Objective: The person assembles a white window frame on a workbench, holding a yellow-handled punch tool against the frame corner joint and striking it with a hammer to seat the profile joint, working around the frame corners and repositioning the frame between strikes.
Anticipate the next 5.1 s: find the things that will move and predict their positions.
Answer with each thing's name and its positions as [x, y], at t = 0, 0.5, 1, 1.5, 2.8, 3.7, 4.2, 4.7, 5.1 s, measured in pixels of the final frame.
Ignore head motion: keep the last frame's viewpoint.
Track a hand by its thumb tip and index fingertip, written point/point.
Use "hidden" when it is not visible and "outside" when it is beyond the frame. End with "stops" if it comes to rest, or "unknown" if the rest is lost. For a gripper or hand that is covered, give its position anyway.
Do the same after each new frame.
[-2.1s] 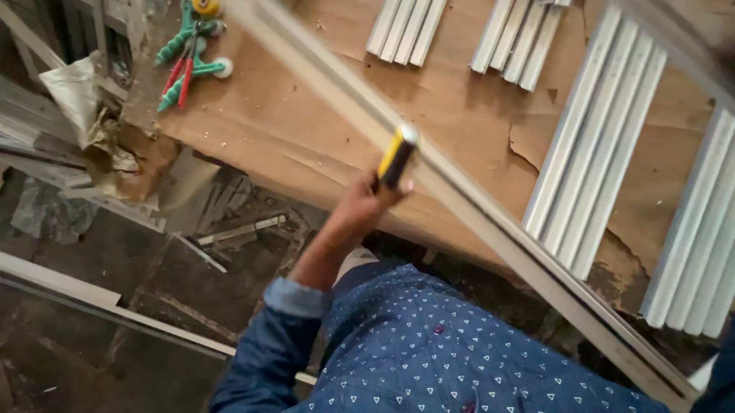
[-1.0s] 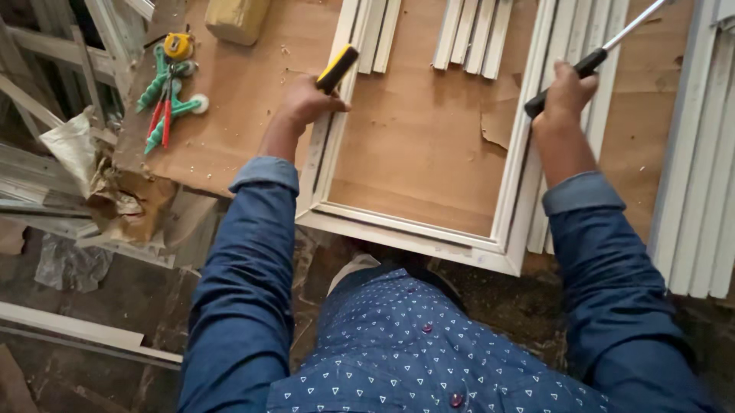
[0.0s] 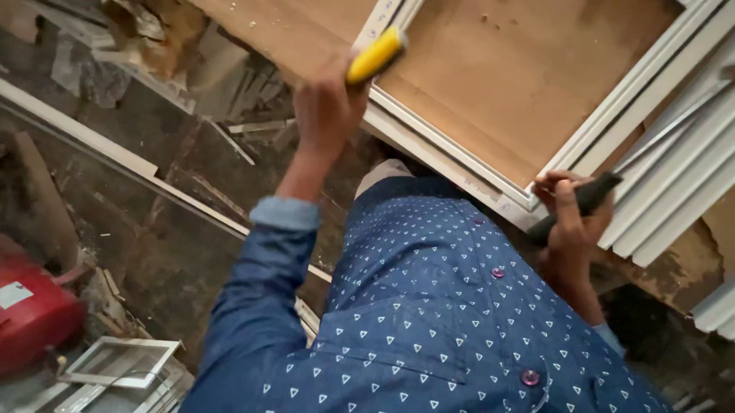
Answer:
white window frame: [448, 158] [433, 143] [443, 152] [446, 156] [459, 166] stops
yellow and black handled chisel: [362, 67] [398, 168] [366, 101] [403, 66] [478, 88] [475, 84] [491, 72] [495, 64] [474, 68]
red-tipped hammer with black grip: [620, 174] [597, 155] [595, 153] [603, 148] [621, 150] [601, 168] [619, 181] [645, 184] [602, 153]
left hand: [367, 81]/[359, 58] [411, 174]/[419, 134] [396, 100]/[378, 55] [437, 73]/[429, 36] [502, 105]/[514, 74] [501, 101]/[490, 77] [521, 84]/[508, 61] [518, 79]/[511, 54] [499, 79]/[503, 53]
right hand: [567, 182]/[577, 183] [544, 175]/[556, 173] [530, 179]/[541, 177] [535, 176]/[546, 174] [556, 177]/[559, 175] [592, 206]/[588, 197] [600, 211]/[603, 203] [604, 215]/[621, 206] [566, 190]/[585, 175]

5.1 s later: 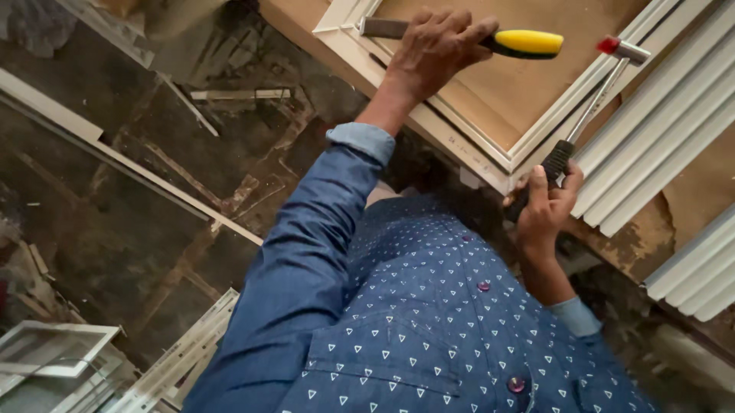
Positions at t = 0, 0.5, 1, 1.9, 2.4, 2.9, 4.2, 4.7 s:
yellow and black handled chisel: [462, 37] [452, 37] [449, 37] [446, 35] [445, 32] [447, 32] [446, 25] [445, 24]
red-tipped hammer with black grip: [574, 133] [548, 125] [598, 137] [545, 132] [575, 132] [573, 123] [586, 116] [545, 117]
left hand: [485, 51]/[492, 23] [473, 58]/[486, 23] [473, 59]/[479, 25] [471, 55]/[476, 24] [469, 51]/[476, 23] [471, 51]/[479, 23] [471, 43]/[463, 9] [472, 40]/[464, 10]
right hand: [539, 168]/[556, 156] [520, 161]/[531, 147] [552, 167]/[565, 156] [523, 175]/[536, 157] [539, 169]/[549, 155] [545, 166]/[558, 147] [554, 155]/[565, 136] [539, 158]/[539, 142]

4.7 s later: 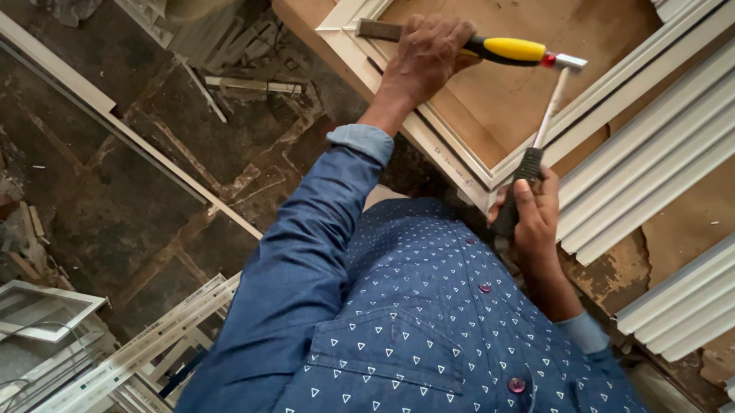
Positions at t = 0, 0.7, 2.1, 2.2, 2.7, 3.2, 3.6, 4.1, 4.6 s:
yellow and black handled chisel: [451, 40] [448, 40] [447, 37] [447, 37] [442, 38] [442, 35] [442, 33] [439, 32] [436, 30]
red-tipped hammer with black grip: [539, 142] [538, 142] [551, 145] [567, 149] [533, 140] [575, 141] [587, 139] [534, 131] [558, 124]
left hand: [476, 58]/[471, 28] [470, 59]/[464, 33] [472, 55]/[461, 30] [472, 53]/[461, 29] [464, 56]/[457, 29] [464, 50]/[457, 24] [464, 50]/[457, 25] [466, 48]/[454, 22] [457, 48]/[452, 23]
right hand: [528, 181]/[531, 166] [525, 180]/[534, 162] [528, 185]/[531, 170] [531, 182]/[537, 166] [516, 180]/[524, 158] [542, 172]/[555, 155] [543, 167]/[556, 152] [523, 168]/[528, 150] [531, 163]/[544, 142]

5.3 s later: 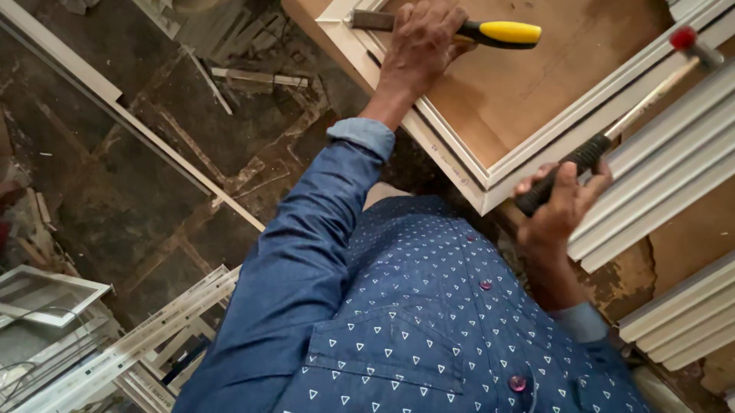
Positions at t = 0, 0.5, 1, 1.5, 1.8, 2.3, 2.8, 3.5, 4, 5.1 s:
white window frame: [427, 133] [427, 133] [427, 133] [426, 129] [426, 125] [420, 116] [426, 101] [439, 110] [464, 139] [437, 116]
yellow and black handled chisel: [446, 28] [440, 26] [441, 25] [437, 21] [455, 36] [397, 10] [321, 14] [317, 44] [488, 78] [462, 35]
red-tipped hammer with black grip: [611, 132] [543, 123] [537, 125] [558, 132] [565, 124] [551, 119] [578, 124] [606, 147] [616, 146] [565, 117]
left hand: [469, 44]/[459, 20] [468, 44]/[457, 20] [469, 41]/[456, 15] [469, 36]/[454, 10] [481, 49]/[470, 24] [396, 28]/[390, 13] [349, 31]/[332, 37] [331, 62]/[315, 47] [497, 93]/[516, 65] [479, 53]/[460, 29]
right hand: [562, 163]/[581, 145] [526, 162]/[538, 143] [526, 165]/[540, 145] [529, 166]/[544, 147] [533, 160]/[551, 141] [512, 155]/[539, 135] [538, 155]/[563, 141] [564, 172]/[596, 163] [569, 172]/[602, 163] [533, 148]/[555, 136]

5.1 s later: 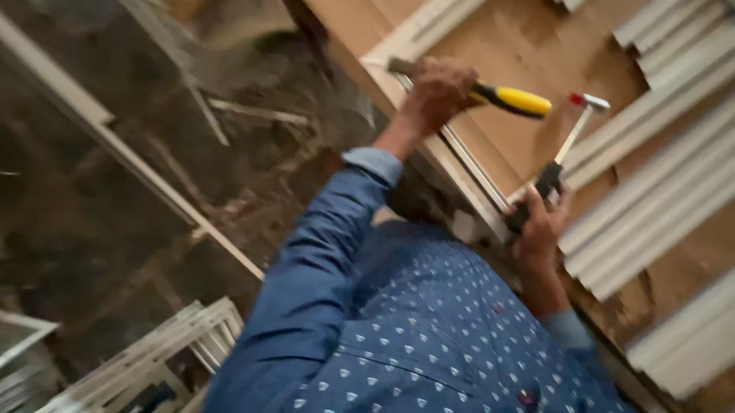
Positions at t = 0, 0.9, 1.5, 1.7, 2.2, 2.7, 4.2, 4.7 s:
yellow and black handled chisel: [471, 88] [455, 85] [457, 85] [457, 86] [456, 86] [451, 88] [451, 80] [450, 80]
red-tipped hammer with black grip: [558, 163] [537, 154] [540, 155] [541, 156] [542, 156] [540, 160] [560, 182] [551, 169]
left hand: [485, 104]/[470, 84] [464, 97]/[454, 82] [465, 100]/[458, 83] [465, 99]/[459, 80] [466, 102]/[460, 79] [463, 106]/[461, 81] [464, 95]/[464, 71] [463, 93]/[460, 71]
right hand: [532, 189]/[549, 179] [511, 183]/[529, 167] [512, 184]/[530, 170] [513, 184]/[531, 171] [514, 185]/[532, 170] [510, 189]/[529, 174] [534, 212]/[548, 189] [529, 208]/[544, 180]

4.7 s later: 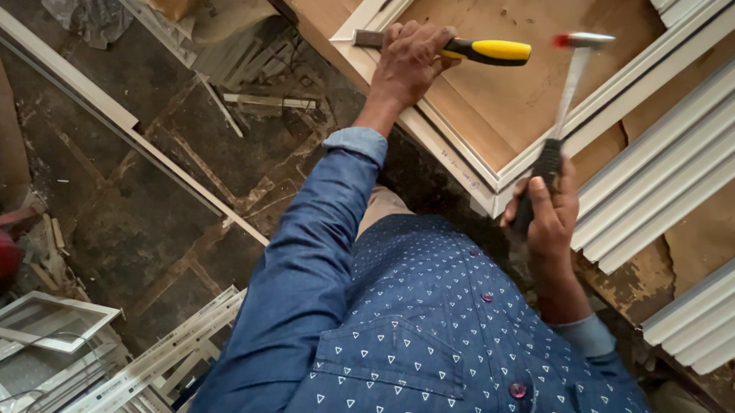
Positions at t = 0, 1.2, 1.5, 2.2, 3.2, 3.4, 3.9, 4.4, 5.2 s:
red-tipped hammer with black grip: [557, 133] [540, 137] [529, 137] [530, 132] [547, 131] [548, 130] [547, 130] [570, 138] [538, 131]
right hand: [533, 179]/[551, 146] [523, 180]/[544, 145] [507, 182]/[531, 144] [509, 177]/[539, 139] [516, 171]/[548, 139] [517, 171]/[549, 139] [520, 175]/[550, 141] [527, 181]/[563, 144] [517, 178]/[543, 140]

